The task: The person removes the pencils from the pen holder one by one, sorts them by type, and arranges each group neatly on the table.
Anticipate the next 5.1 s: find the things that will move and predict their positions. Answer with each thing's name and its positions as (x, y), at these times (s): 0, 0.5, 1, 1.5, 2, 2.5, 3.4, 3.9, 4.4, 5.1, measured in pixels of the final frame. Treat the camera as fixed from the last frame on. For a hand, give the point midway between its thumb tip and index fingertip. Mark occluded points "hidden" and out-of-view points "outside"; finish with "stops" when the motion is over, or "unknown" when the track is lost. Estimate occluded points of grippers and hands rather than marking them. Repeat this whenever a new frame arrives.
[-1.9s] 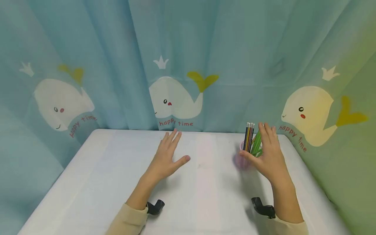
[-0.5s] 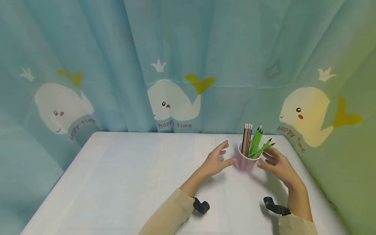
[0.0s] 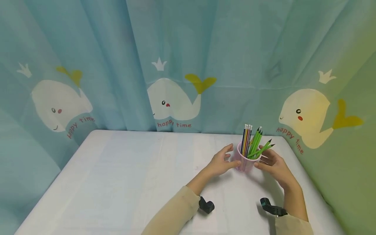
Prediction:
pink pen holder: (246, 160) (247, 160) (244, 161) (236, 161) (221, 162) (209, 165) (192, 166) (186, 166) stops
green pencil: (262, 151) (262, 151) (258, 151) (249, 152) (234, 152) (221, 153) (204, 154) (198, 154) stops
green pencil: (263, 149) (263, 148) (260, 149) (250, 150) (235, 150) (222, 152) (203, 152) (196, 153) (195, 153) (193, 153)
left hand: (237, 153) (242, 155) (239, 157) (230, 156) (217, 158) (205, 160) (188, 161) (183, 162) stops
right hand: (257, 156) (254, 156) (250, 157) (241, 157) (227, 158) (215, 161) (198, 161) (193, 161) (197, 158) (202, 150)

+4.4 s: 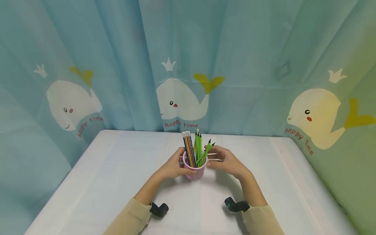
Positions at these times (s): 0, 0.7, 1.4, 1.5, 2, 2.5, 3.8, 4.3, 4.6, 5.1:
green pencil: (206, 154) (207, 153) (213, 146) (215, 144) (224, 140) (228, 143) (216, 161) (215, 165) stops
right hand: (205, 158) (210, 149) (220, 139) (222, 138) (232, 133) (231, 134) (217, 148) (216, 153) stops

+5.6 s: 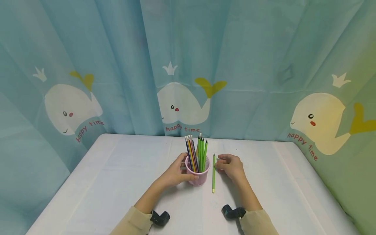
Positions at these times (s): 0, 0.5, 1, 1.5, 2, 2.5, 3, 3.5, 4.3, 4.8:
green pencil: (205, 156) (205, 156) (205, 157) (206, 156) (209, 154) (211, 153) (215, 149) (220, 148) (228, 148) (228, 154)
right hand: (217, 161) (214, 153) (204, 155) (204, 156) (207, 154) (210, 150) (215, 146) (220, 142) (228, 141) (227, 146)

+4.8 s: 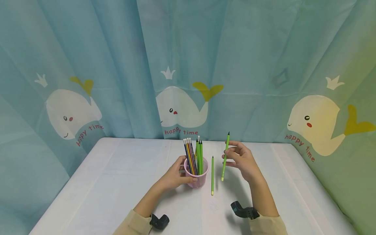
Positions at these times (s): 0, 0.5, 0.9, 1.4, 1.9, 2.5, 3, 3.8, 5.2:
green pencil: (226, 156) (224, 160) (224, 163) (223, 168) (221, 173) (219, 175) (215, 176) stops
right hand: (225, 148) (224, 153) (224, 155) (223, 159) (221, 163) (219, 166) (218, 165) (208, 154) (208, 154)

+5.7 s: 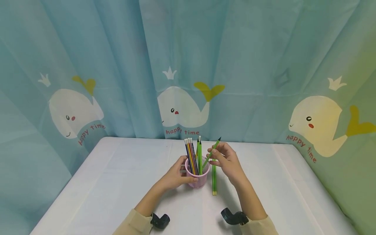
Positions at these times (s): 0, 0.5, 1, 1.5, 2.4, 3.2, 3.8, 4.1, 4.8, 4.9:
green pencil: (211, 153) (215, 152) (217, 151) (220, 150) (225, 152) (226, 159) (224, 164) (223, 166) (221, 172) (221, 173)
right hand: (213, 150) (216, 147) (219, 145) (221, 144) (227, 146) (226, 152) (224, 156) (223, 158) (221, 163) (220, 164)

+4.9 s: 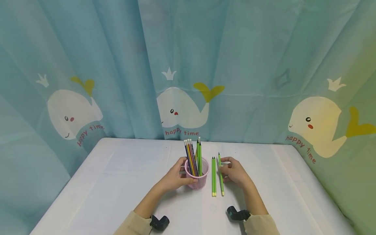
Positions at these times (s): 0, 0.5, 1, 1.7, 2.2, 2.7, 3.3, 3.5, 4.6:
green pencil: (200, 159) (200, 159) (200, 159) (200, 159) (200, 159) (202, 159) (207, 155) (208, 154) (216, 157)
right hand: (220, 165) (219, 167) (219, 167) (211, 156) (199, 160) (203, 156) (209, 151) (210, 149) (220, 146)

